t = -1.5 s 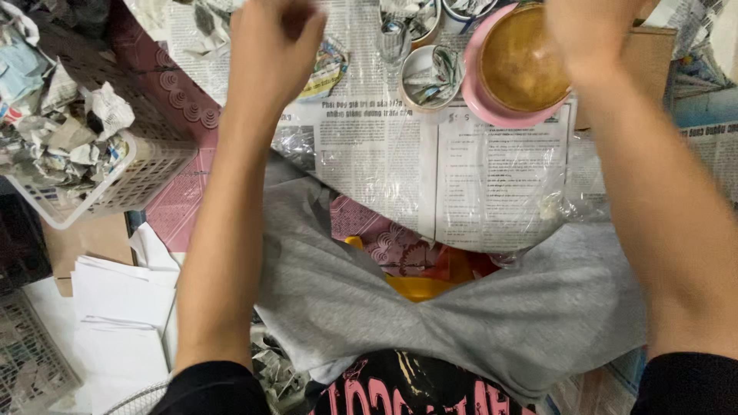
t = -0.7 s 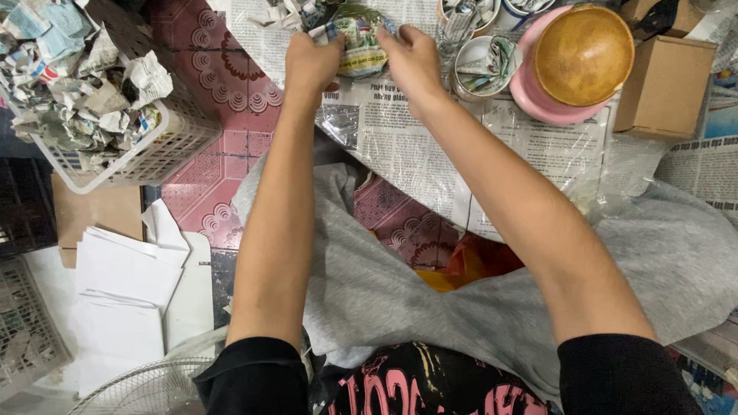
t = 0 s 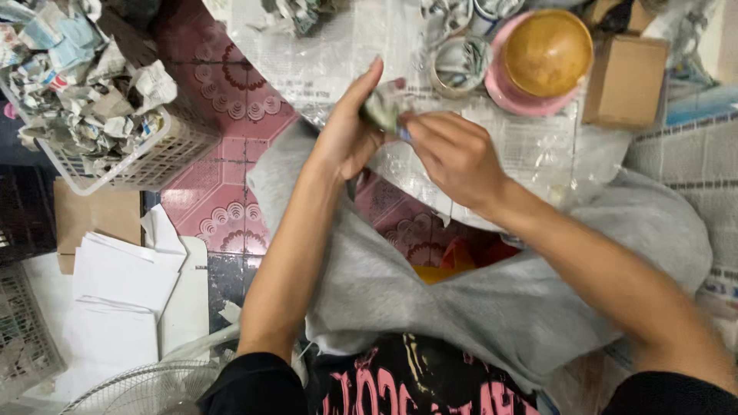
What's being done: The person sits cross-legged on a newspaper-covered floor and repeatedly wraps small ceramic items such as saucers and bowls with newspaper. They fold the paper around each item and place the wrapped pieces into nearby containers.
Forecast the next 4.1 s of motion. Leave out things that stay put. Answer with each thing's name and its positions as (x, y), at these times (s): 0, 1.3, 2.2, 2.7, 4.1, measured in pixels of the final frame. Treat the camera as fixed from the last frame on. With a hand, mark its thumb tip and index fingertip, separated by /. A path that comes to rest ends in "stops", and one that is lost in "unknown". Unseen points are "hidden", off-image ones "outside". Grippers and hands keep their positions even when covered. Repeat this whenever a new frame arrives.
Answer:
small white saucer: hidden hidden (447, 133) (441, 130) (475, 147)
newspaper piece with green, yellow and orange print: (385, 112) (439, 138) (437, 127) (441, 126) (472, 127)
left hand: (375, 68)/(366, 72) (429, 132)/(448, 82) (429, 123)/(439, 72) (421, 118)/(427, 65) (463, 154)/(448, 84)
right hand: (416, 136)/(409, 121) (480, 197)/(484, 174) (485, 164)/(497, 144) (429, 201)/(428, 191) (490, 145)/(494, 135)

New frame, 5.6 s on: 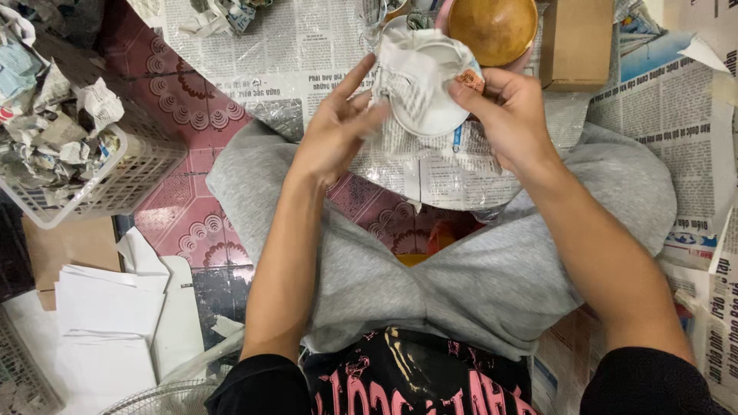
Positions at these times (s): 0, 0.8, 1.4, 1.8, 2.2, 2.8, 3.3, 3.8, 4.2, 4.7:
small white saucer: (431, 95) (427, 88) (416, 91) (399, 93) (411, 123) (433, 118) hidden hidden hidden (436, 102)
newspaper piece with green, yellow and orange print: (415, 83) (417, 131) (430, 138) (438, 113) (371, 137) (333, 116) (386, 141) (400, 149) (403, 155) (420, 180)
left hand: (381, 121)/(365, 68) (394, 93)/(400, 80) (398, 100)/(402, 79) (384, 100)/(383, 73) (370, 90)/(367, 80) (325, 79)/(318, 70) (378, 110)/(365, 73) (364, 123)/(380, 97) (347, 152)/(374, 134) (399, 186)/(417, 180)
right hand: (453, 87)/(449, 79) (452, 91)/(449, 80) (475, 71)/(482, 29) (501, 51)/(519, 18) (436, 111)/(435, 100) (452, 112)/(458, 104) (415, 137)/(410, 105) (438, 119)/(436, 88) (443, 118)/(438, 115) (449, 138)/(417, 132)

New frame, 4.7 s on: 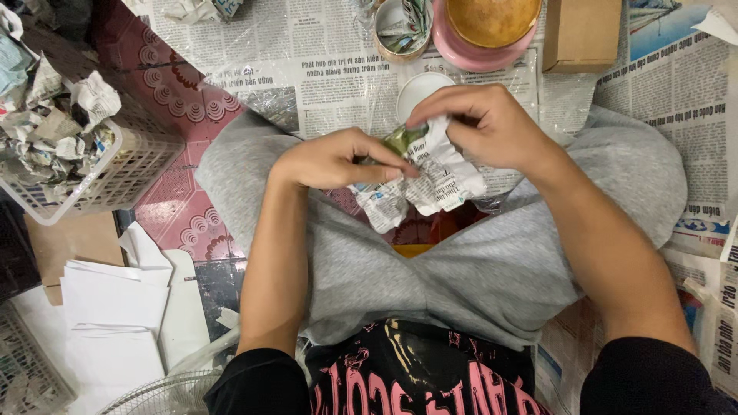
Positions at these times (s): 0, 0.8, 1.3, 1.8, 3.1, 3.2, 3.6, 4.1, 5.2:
newspaper piece with green, yellow and orange print: (417, 173) (403, 126) (402, 154) (404, 168) (396, 90) (387, 85) (393, 97) (379, 90) (425, 102)
left hand: (396, 180)/(415, 173) (358, 72)/(401, 110) (388, 136)/(385, 143) (386, 150)/(386, 152) (394, 98)/(348, 23) (376, 89)/(348, 34) (380, 97)/(380, 58) (371, 89)/(367, 43) (409, 116)/(413, 86)
right hand: (448, 128)/(413, 122) (426, 111)/(424, 103) (429, 131)/(424, 94) (429, 162)/(409, 118) (421, 122)/(443, 64) (425, 122)/(442, 56) (433, 134)/(441, 124) (418, 146)/(412, 134) (434, 108)/(432, 85)

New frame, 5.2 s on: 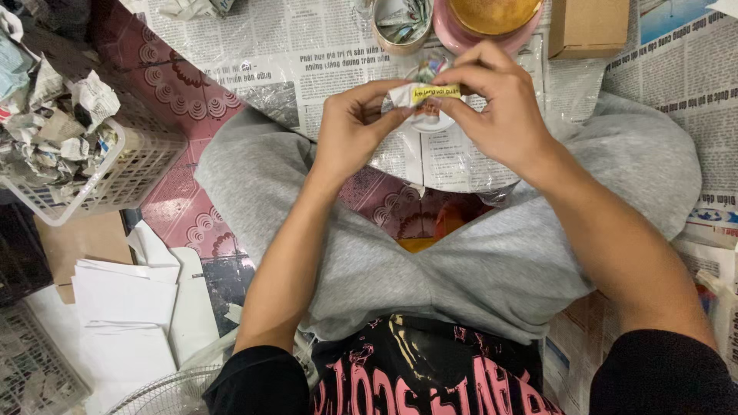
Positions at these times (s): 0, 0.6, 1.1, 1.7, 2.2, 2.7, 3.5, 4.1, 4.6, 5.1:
small white saucer: (431, 118) (431, 118) (431, 118) (431, 118) (431, 118) (424, 102) (407, 13) outside outside outside
newspaper piece with green, yellow and orange print: (424, 97) (421, 115) (413, 105) (395, 12) (389, 9) (395, 15) (400, 9) stops
left hand: (409, 112)/(412, 81) (409, 125)/(412, 95) (390, 109)/(401, 87) (388, 59)/(371, 4) (378, 81)/(384, 25) (375, 88)/(405, 19) (385, 52)/(385, 15) (376, 52)/(376, 29) (278, 21)/(260, 2) outside
right hand: (434, 103)/(431, 79) (431, 107)/(423, 86) (421, 122)/(416, 81) (413, 25)/(418, 18) (400, 42)/(398, 24) (448, 85)/(459, 82) unknown

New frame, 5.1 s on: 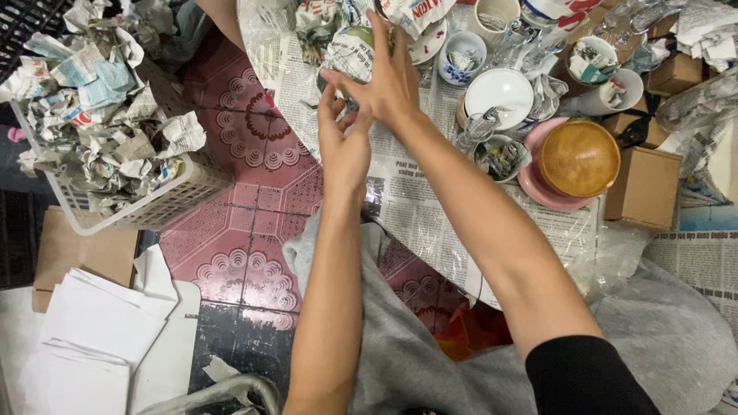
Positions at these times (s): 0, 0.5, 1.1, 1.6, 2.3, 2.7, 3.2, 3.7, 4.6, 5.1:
crumpled newspaper piece with red lettering: (352, 55) (357, 49) (471, 179) (517, 232) (516, 232) (523, 234) (523, 247) (508, 224) stops
left hand: (368, 111)/(333, 87) (361, 101)/(332, 88) (440, 170)/(441, 135) (505, 229)/(509, 209) (490, 189)/(515, 194) (493, 193)/(511, 188) (499, 201)/(512, 201) (504, 206)/(493, 191) (507, 211)/(506, 203) (504, 200)/(498, 193)
right hand: (328, 81)/(374, 12) (336, 71)/(364, 24) (514, 149)/(458, 143) (526, 258)/(548, 209) (524, 251)/(535, 240) (519, 265)/(542, 244) (533, 272)/(537, 249) (524, 256)/(528, 232) (576, 218)/(559, 206) (577, 211)/(573, 206)

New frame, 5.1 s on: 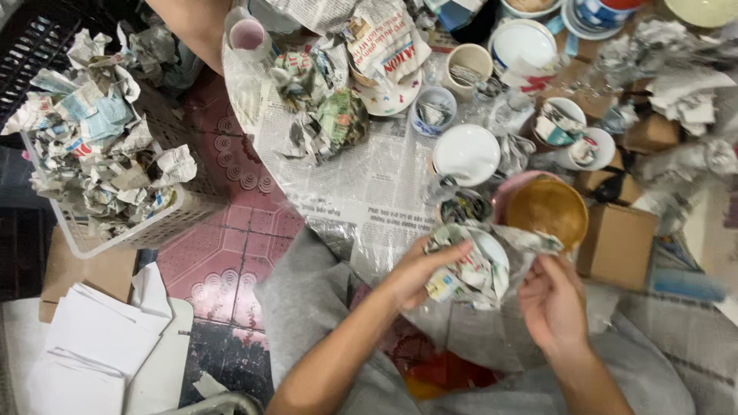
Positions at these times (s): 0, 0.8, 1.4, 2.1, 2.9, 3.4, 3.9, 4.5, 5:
small white saucer: (490, 254) (453, 283) (474, 288) (452, 313) (460, 331) (457, 314) (452, 292) (451, 296) hidden
crumpled newspaper piece with red lettering: (475, 265) (439, 304) (421, 308) (429, 304) (476, 318) (448, 297) (427, 256) (401, 272) (435, 305)
left hand: (463, 246)/(466, 233) (392, 250)/(452, 261) (393, 250)/(454, 264) (397, 250)/(463, 274) (429, 262)/(473, 279) (438, 265)/(459, 277) (417, 235)/(417, 223) (389, 282)/(389, 226) (427, 311)/(410, 228)
right hand: (545, 254)/(541, 249) (467, 324)/(465, 298) (415, 362)/(413, 325) (440, 355)/(455, 334) (456, 345)/(463, 309) (474, 302)/(489, 287) (473, 282)/(481, 276) (470, 286)/(481, 278) (471, 304)/(475, 288)

